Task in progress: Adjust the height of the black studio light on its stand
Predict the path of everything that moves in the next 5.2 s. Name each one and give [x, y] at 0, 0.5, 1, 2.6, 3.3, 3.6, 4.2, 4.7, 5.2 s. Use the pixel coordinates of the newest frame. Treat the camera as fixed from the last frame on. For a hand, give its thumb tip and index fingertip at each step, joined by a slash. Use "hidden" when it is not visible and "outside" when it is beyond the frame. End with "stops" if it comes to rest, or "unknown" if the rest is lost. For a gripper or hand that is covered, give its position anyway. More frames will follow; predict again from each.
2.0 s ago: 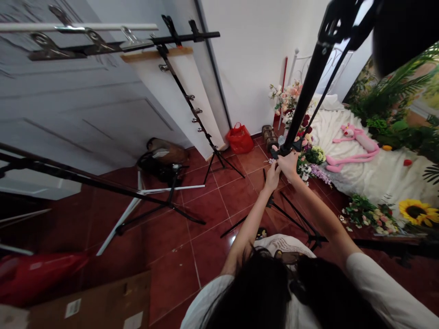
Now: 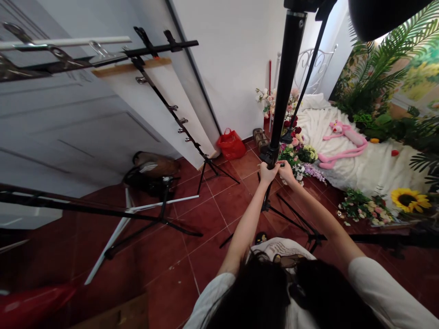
black light stand with lamp shade and cable: [274, 143] [275, 144] [275, 145] [269, 167] stops
black cylindrical studio light on stand: [408, 239] [408, 239] [408, 239] [408, 239] [408, 239] outside outside stops
left hand: [279, 164]/[274, 168] [279, 164]/[273, 168] [280, 164]/[273, 169] [272, 197]/[265, 189] unknown

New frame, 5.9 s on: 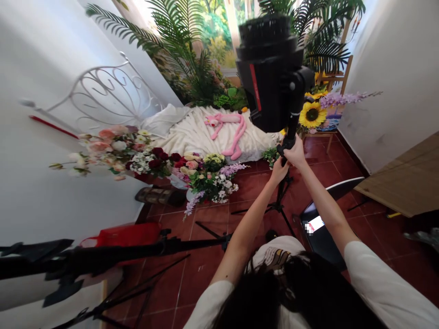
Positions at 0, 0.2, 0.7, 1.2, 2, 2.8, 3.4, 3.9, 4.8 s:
black cylindrical studio light on stand: [292, 130] [294, 120] [294, 123] [294, 126] [294, 128] [295, 127] [295, 127] [296, 129] [238, 211]
right hand: [274, 142]/[283, 138] [275, 133]/[283, 128] [287, 161]/[296, 153] [290, 170]/[292, 182] [284, 177]/[297, 183] [286, 176]/[297, 183] [285, 176]/[293, 187] [284, 173]/[294, 187] [270, 196]/[278, 204]

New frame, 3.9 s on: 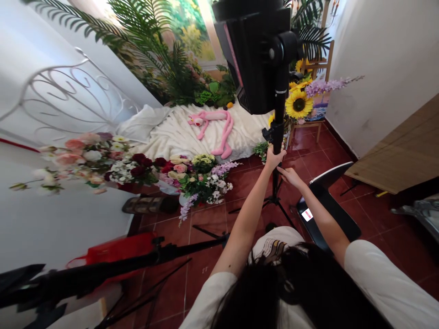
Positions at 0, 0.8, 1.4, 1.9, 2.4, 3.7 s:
black light stand with lamp shade and cable: [137, 261] [137, 261] [137, 261] [65, 269] [76, 258] [44, 265]
black cylindrical studio light on stand: [279, 117] [225, 208] stops
left hand: [289, 150]/[282, 153] [227, 224]/[228, 226] [128, 263]/[137, 249] [103, 273]/[146, 251] [104, 270]/[148, 250] [113, 266]/[142, 249]
right hand: [275, 165]/[286, 178] [263, 190]/[273, 196] [202, 212]/[220, 213] [142, 245]/[165, 237] [144, 247]/[161, 239] [49, 306]/[49, 282]

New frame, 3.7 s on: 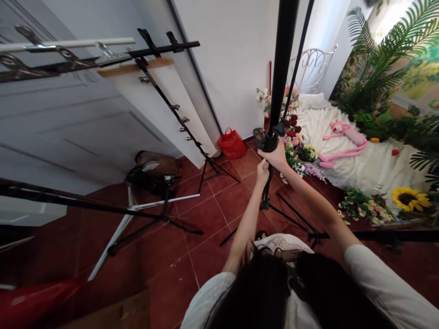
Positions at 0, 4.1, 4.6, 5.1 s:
black light stand with lamp shade and cable: [272, 135] [271, 149] [271, 150] [270, 163]
left hand: [269, 158]/[271, 164] [267, 160]/[268, 156] unknown
right hand: [255, 148]/[261, 141] [272, 153]/[272, 166] [273, 157]/[272, 164] [286, 174]/[282, 171]

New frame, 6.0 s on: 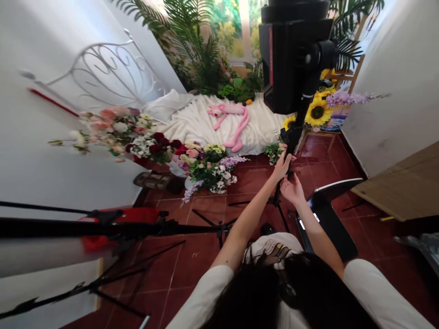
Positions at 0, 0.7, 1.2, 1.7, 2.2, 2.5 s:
black cylindrical studio light on stand: [300, 119] [300, 120] [300, 119] [300, 117] [295, 136] [296, 137]
left hand: [291, 151]/[293, 156] [290, 151]/[291, 159] [291, 152]/[292, 159] [283, 148]/[291, 153] [279, 151]/[290, 157] [282, 154]/[288, 153]
right hand: [290, 175]/[287, 175] [287, 170]/[293, 176] [287, 147]/[302, 133] [281, 126]/[289, 118] [279, 145]/[284, 137] [278, 147]/[284, 137]

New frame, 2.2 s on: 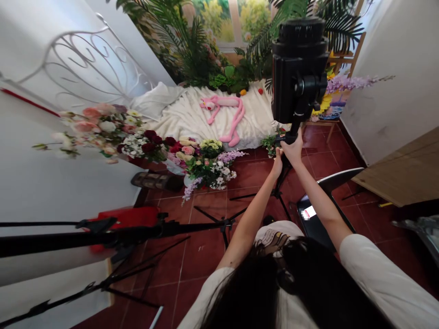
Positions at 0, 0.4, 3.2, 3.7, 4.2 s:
black cylindrical studio light on stand: [294, 128] [294, 128] [292, 133] [294, 139] [294, 139]
left hand: [277, 144]/[289, 150] [280, 147]/[287, 145] [283, 148]/[288, 155] [263, 191]/[264, 194] [158, 243]/[167, 240]
right hand: [277, 138]/[282, 129] [276, 140]/[282, 128] [286, 163]/[291, 168] [289, 161]/[292, 166] [263, 184]/[265, 188]

